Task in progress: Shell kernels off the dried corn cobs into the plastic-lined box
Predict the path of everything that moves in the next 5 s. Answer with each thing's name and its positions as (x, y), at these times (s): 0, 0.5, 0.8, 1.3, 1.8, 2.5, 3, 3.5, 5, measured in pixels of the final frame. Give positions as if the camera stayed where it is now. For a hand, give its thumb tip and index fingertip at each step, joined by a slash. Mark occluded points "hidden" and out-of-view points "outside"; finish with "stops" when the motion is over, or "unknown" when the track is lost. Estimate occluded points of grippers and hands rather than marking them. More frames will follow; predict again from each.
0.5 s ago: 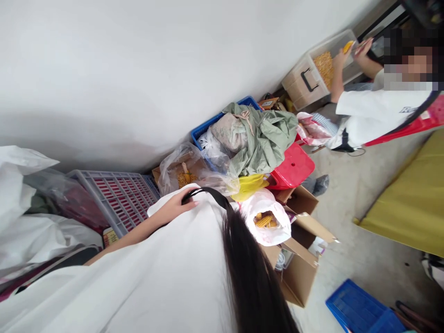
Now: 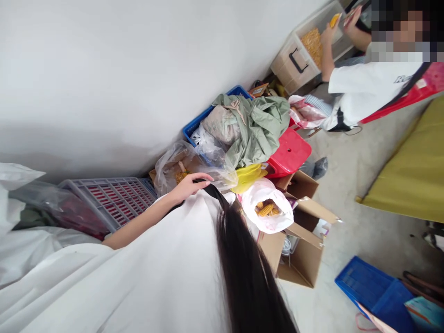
left hand: (209, 183)/(211, 180) (208, 179)/(205, 174) (210, 181)/(207, 176) (209, 183)/(205, 177) (212, 188)/(209, 181) (215, 196)/(213, 191) (208, 203)/(207, 197) (203, 197)/(202, 193) (187, 221)/(186, 217)

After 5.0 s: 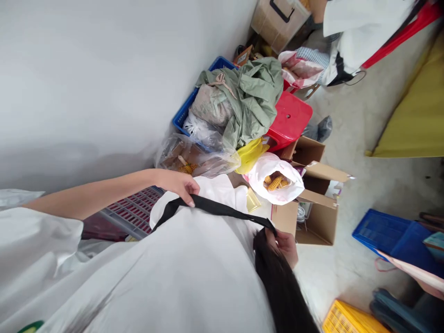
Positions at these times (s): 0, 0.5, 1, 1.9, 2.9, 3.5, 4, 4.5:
left hand: (193, 207)/(191, 204) (167, 217)/(161, 218) (151, 197)/(146, 210) (247, 198)/(261, 195) (259, 188)/(256, 192) (264, 187)/(257, 191) (259, 174)/(256, 182) (256, 187)/(258, 186)
right hand: (267, 228)/(270, 233) (263, 225)/(267, 230) (251, 229)/(246, 227) (256, 216)/(251, 224) (251, 207)/(248, 207) (250, 202)/(254, 209) (253, 181)/(253, 192) (257, 184)/(253, 190)

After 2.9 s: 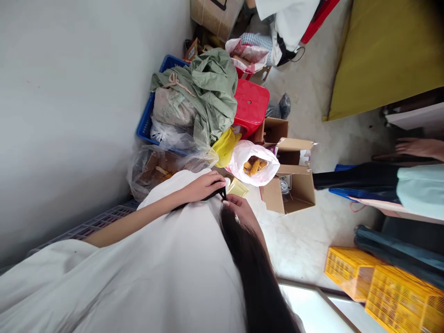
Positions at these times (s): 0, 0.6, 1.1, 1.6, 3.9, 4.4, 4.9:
left hand: (226, 184)/(226, 188) (230, 182)/(227, 186) (223, 170)/(225, 178) (225, 183)/(228, 181) (229, 189)/(234, 195) (161, 194)/(170, 187) (146, 236)/(153, 241)
right hand: (225, 203)/(224, 202) (224, 198)/(230, 203) (220, 178)/(224, 188) (225, 180)/(225, 186) (245, 218)/(240, 209) (226, 207)/(216, 202) (200, 206)/(196, 202)

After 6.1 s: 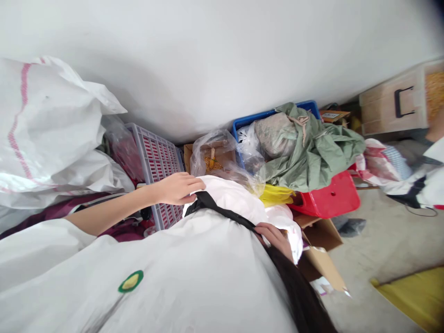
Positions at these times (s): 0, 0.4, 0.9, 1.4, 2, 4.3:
right hand: (258, 234)/(252, 232) (256, 237)/(252, 238) (243, 205)/(240, 200) (186, 222)/(201, 221) (194, 211)/(201, 220) unknown

